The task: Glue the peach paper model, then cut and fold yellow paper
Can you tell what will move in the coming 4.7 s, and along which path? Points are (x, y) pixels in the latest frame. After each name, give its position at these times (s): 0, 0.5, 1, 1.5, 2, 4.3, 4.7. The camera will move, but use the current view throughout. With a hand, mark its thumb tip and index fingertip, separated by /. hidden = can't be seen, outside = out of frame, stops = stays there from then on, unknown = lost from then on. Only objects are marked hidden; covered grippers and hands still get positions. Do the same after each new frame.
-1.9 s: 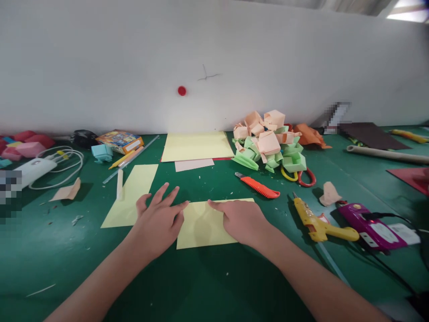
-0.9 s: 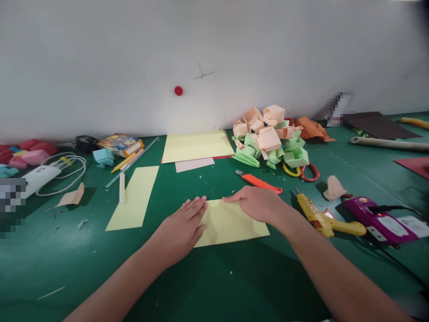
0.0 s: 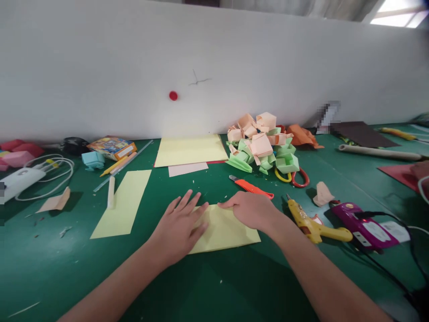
yellow paper sheet: (214, 226) (212, 229) (212, 229) (211, 228) (211, 228) (203, 214) (203, 225)
left hand: (204, 222)/(208, 205) (177, 216)/(182, 210) (181, 221)/(191, 214) (180, 221)/(192, 213) (188, 243)/(200, 215) (174, 210)/(168, 210) (168, 210)/(172, 205)
right hand: (237, 206)/(219, 206) (239, 208)/(219, 207) (244, 205)/(226, 204) (263, 201)/(245, 204) (260, 201)/(246, 207) (228, 198)/(227, 198) unknown

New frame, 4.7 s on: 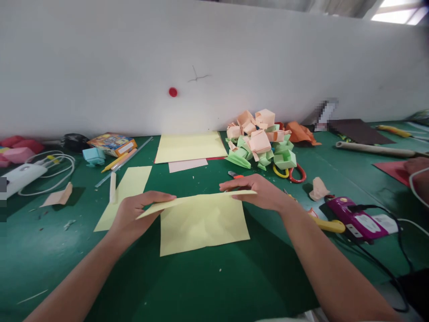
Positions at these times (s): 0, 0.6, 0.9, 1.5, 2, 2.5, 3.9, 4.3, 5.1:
left hand: (168, 203)/(172, 199) (152, 215)/(173, 199) (183, 238)/(196, 217) (190, 237)/(201, 221) (190, 239)/(198, 228) (190, 237)/(199, 236) (187, 223)/(193, 225) (185, 220)/(190, 221) (185, 218)/(193, 213)

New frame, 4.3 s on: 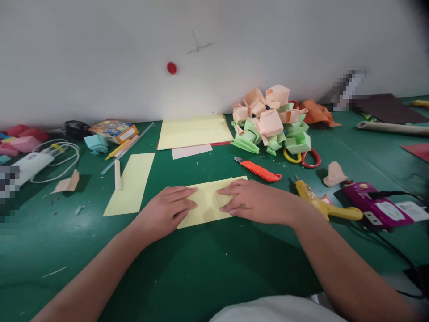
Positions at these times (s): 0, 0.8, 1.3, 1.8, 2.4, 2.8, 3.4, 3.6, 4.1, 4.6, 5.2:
left hand: (189, 206)/(195, 207) (189, 204)/(197, 199) stops
right hand: (230, 211)/(221, 215) (233, 206)/(224, 210) (233, 209)/(224, 213) (233, 209)/(225, 213) (233, 209)/(226, 213) (234, 209)/(228, 215) (235, 209)/(229, 216) (235, 209)/(229, 216) (253, 206)/(224, 214) (257, 203)/(226, 213) (261, 202)/(232, 213)

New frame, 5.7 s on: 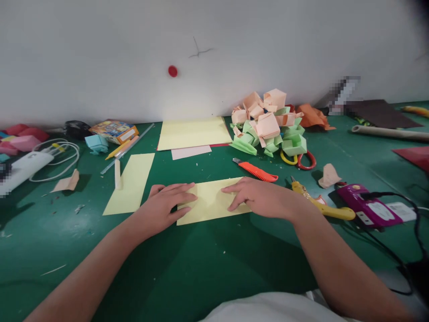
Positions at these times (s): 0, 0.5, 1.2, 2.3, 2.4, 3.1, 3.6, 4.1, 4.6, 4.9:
left hand: (190, 206)/(196, 200) (188, 214)/(197, 202) (186, 212)/(195, 201) (188, 218)/(196, 204) (187, 218)/(196, 203) (181, 194)/(183, 187) (189, 215)/(186, 186) (183, 223)/(191, 210) (182, 223)/(188, 215) (180, 220)/(189, 215)
right hand: (251, 202)/(230, 213) (220, 195)/(207, 188) (214, 193)/(206, 182) (203, 201)/(189, 185) (203, 200)/(189, 185) (200, 199)/(188, 185) (203, 199)/(189, 185) (209, 200)/(194, 190) (210, 226)/(195, 202) (209, 222)/(197, 202)

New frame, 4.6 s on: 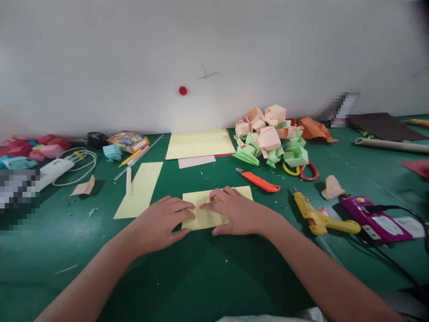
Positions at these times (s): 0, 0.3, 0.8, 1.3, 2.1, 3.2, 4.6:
yellow paper sheet: (218, 207) (218, 207) (217, 201) stops
left hand: (187, 229)/(193, 221) (186, 226)/(194, 221) (183, 214)/(193, 208) (185, 201)/(187, 201) (186, 206)/(188, 209) (192, 211)/(193, 214) (186, 216)/(189, 217)
right hand: (213, 233)/(200, 209) (213, 229)/(202, 209) (214, 214)/(207, 216) (216, 206)/(206, 208) (212, 217)/(204, 206) (216, 213)/(208, 212) (220, 216)/(211, 214)

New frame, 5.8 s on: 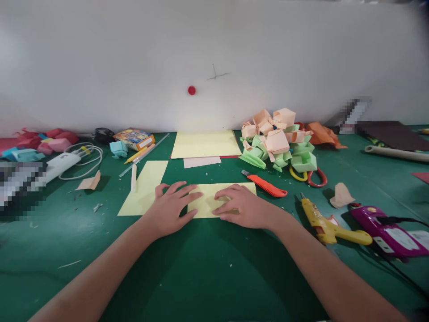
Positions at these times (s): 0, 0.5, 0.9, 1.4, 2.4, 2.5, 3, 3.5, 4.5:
yellow paper sheet: (223, 200) (222, 200) (223, 200) (222, 200) (223, 199) (223, 199) (223, 200) (218, 204) (222, 183)
left hand: (195, 209)/(200, 196) (196, 211)/(201, 195) (197, 216)/(202, 195) (196, 216)/(202, 196) (194, 214)/(201, 194) (195, 214)/(201, 194) (195, 214)/(197, 189) (192, 205)/(194, 185) (206, 217)/(225, 207)
right hand: (221, 217)/(214, 216) (217, 207)/(212, 211) (203, 201)/(202, 184) (213, 189)/(209, 185) (258, 183)/(253, 187) (258, 183)/(253, 187) (252, 182)/(250, 190) (227, 221)/(217, 195) (244, 171)/(245, 182)

